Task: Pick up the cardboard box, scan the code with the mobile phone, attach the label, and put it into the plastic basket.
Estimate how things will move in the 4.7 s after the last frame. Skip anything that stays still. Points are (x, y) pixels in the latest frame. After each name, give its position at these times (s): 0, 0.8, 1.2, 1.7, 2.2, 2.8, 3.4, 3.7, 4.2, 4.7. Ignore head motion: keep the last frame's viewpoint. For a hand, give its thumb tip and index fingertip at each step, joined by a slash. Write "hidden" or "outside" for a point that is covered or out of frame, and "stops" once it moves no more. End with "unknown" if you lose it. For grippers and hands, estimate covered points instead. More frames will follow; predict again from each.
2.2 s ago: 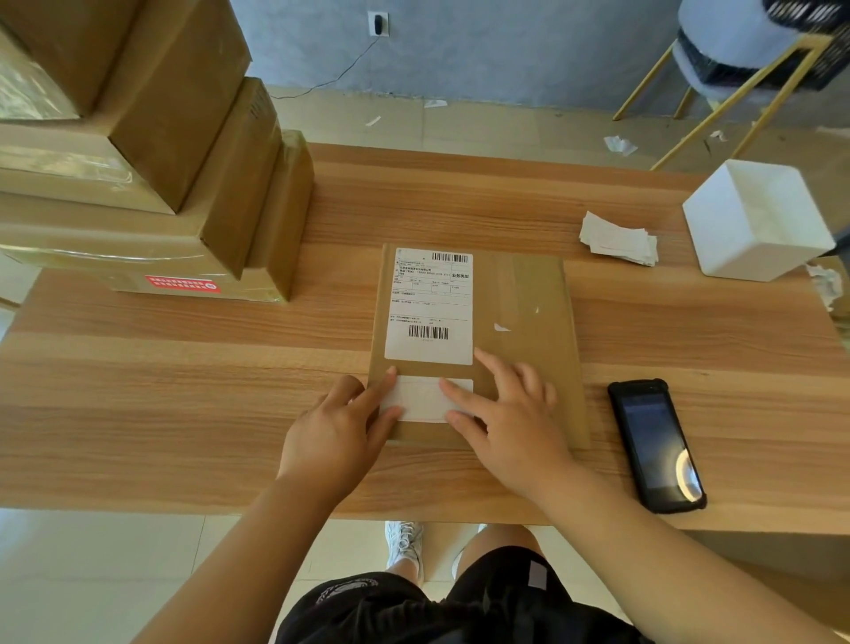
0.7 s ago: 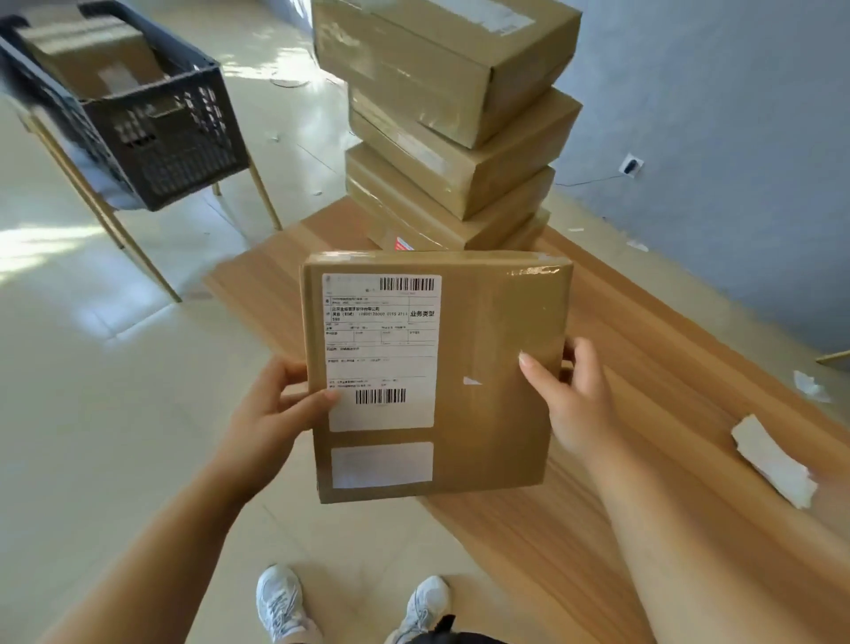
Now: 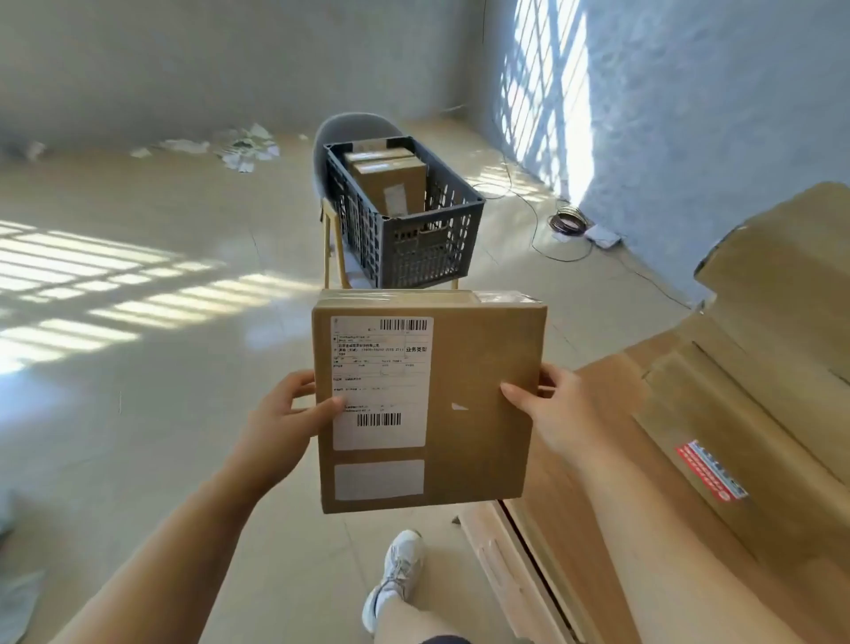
flat cardboard box with shipping label: (428, 401) (384, 201) (396, 169) (421, 196) (416, 233) (405, 237) (411, 235) (411, 235) (411, 235) hidden
left hand: (341, 394)/(333, 374) (328, 142)/(323, 125) (350, 102)/(353, 83) (389, 134)/(394, 125) (386, 173)/(389, 175) (384, 178)/(386, 181) (399, 167)/(408, 175) (390, 196)/(402, 203) (434, 239)/(446, 244) (664, 224)/(657, 228)
right hand: (502, 379)/(514, 362) (429, 179)/(447, 180) (419, 157)/(435, 151) (432, 169)/(454, 173) (423, 199)/(452, 199) (406, 190)/(418, 201) (406, 193)/(426, 210) (386, 246)/(405, 262) (427, 334)/(459, 367) (760, 359)/(796, 385)

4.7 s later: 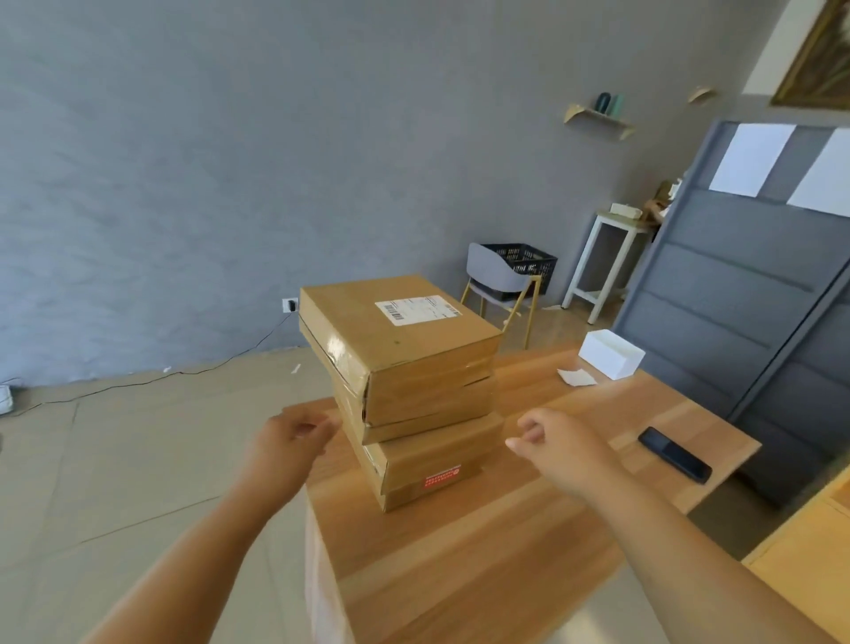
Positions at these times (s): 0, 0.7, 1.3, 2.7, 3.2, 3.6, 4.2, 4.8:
square cardboard box with shipping label: (396, 339) (416, 323) (594, 347) (583, 431) (585, 419) stops
black mobile phone: (675, 454) (675, 454) (675, 454) (675, 454) (672, 450) (668, 455) (653, 405) (656, 409)
left hand: (337, 420)/(334, 427) (389, 343)/(359, 335) (602, 377)/(556, 346) (587, 439)/(549, 419) (601, 435)/(565, 432) (601, 436)/(566, 429) (595, 444)/(563, 432) (593, 441)/(562, 428)
right hand: (507, 435)/(515, 424) (499, 327)/(493, 336) (653, 381)/(654, 387) (610, 400)/(605, 390) (656, 456)/(662, 423) (661, 461)/(666, 441) (666, 420)/(653, 394) (671, 418)/(657, 395)

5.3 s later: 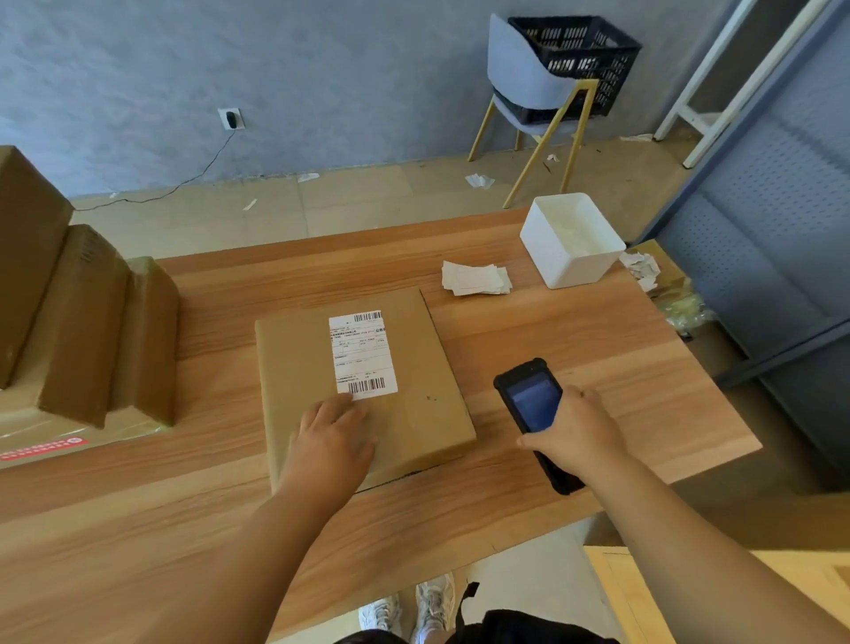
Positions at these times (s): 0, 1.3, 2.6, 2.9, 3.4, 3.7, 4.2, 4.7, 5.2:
black mobile phone: (545, 425) (541, 462) stops
white sticker label with red marking: hidden hidden (451, 280) (403, 324) (369, 345) (362, 346) (346, 362) (381, 363) (497, 323)
left hand: (368, 440)/(364, 408) (410, 325)/(404, 306) (389, 318)/(391, 312) (353, 342)/(363, 344) (313, 368)/(326, 368) (306, 367)/(314, 371) (321, 364)/(327, 368) (364, 358)/(376, 361) (365, 324)/(377, 330)
right hand: (515, 440)/(555, 404) (506, 304)/(514, 305) (467, 294)/(470, 273) (422, 337)/(420, 312) (392, 357)/(387, 328) (385, 360)/(382, 330) (356, 345)/(348, 334) (386, 340)/(375, 345) (534, 318)/(527, 318)

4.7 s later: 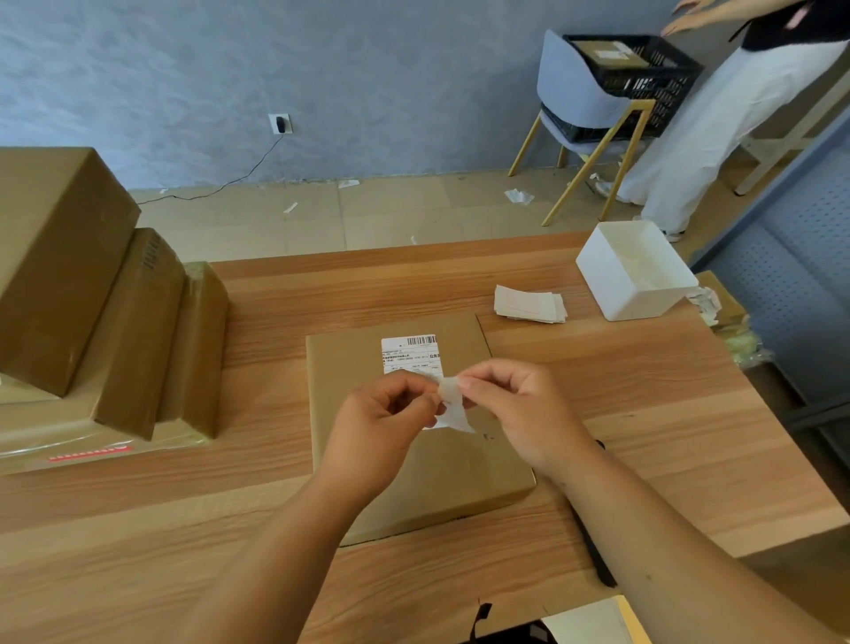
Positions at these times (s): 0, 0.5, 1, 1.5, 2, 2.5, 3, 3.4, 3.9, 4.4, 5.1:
white sticker label with red marking: (452, 404) (561, 361) (667, 362) (728, 332) (739, 329) (654, 390) (528, 433) (481, 476) (443, 428) (383, 453) (380, 479)
white label backing paper: hidden (484, 361) (583, 319) (665, 267) hidden hidden hidden hidden hidden hidden hidden
left hand: (431, 396)/(448, 403) (426, 353)/(440, 362) (577, 309)/(579, 296) (648, 264)/(653, 266) (672, 285)/(672, 276) (607, 365)/(607, 374) (491, 425)/(495, 416) (441, 435)/(457, 436) (413, 436)/(385, 405) (350, 461)/(352, 460) (353, 490)/(325, 482)
right hand: (456, 378)/(445, 384) (607, 359)/(599, 358) (689, 344)/(688, 351) (750, 320)/(754, 324) (778, 299)/(765, 326) (690, 393)/(704, 372) (557, 434)/(556, 404) (457, 437)/(457, 378) (462, 409)/(464, 407) (417, 448)/(430, 461) (410, 471)/(430, 486)

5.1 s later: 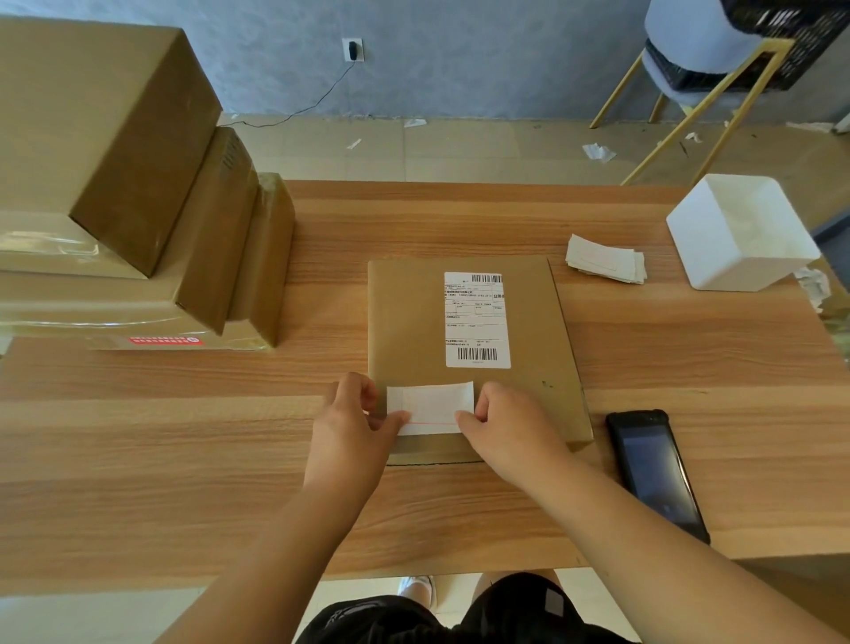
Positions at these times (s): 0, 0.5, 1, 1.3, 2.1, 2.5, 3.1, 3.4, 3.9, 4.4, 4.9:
square cardboard box with shipping label: (471, 356) (471, 356) (467, 359) (472, 360) (253, 465) outside outside outside outside outside outside
white sticker label with red marking: (430, 408) (430, 408) (424, 410) (432, 413) (248, 638) outside outside outside outside outside outside
left hand: (404, 412)/(380, 399) (393, 419)/(390, 387) (377, 359)/(352, 347) (397, 363)/(381, 374) (154, 640)/(75, 627) outside outside outside outside outside outside
right hand: (462, 405)/(481, 421) (461, 415)/(458, 373) (546, 353)/(568, 323) (548, 345)/(549, 364) (399, 416)/(384, 389) outside outside outside outside outside outside

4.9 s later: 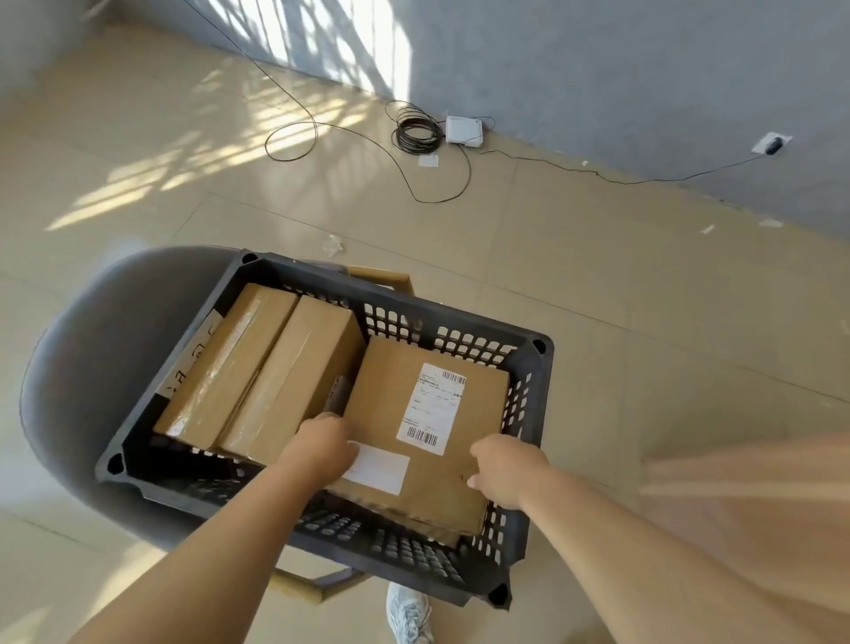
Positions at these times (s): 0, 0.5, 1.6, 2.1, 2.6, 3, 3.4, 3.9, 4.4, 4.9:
square cardboard box with shipping label: (420, 432) (432, 461) hidden hidden hidden hidden hidden hidden hidden hidden
white sticker label with red marking: (376, 467) (392, 496) hidden hidden hidden hidden hidden hidden hidden hidden
left hand: (353, 438)/(350, 433) (411, 456)/(401, 435) outside outside outside outside outside outside outside outside
right hand: (471, 475)/(480, 470) (568, 460)/(569, 430) outside outside outside outside unknown

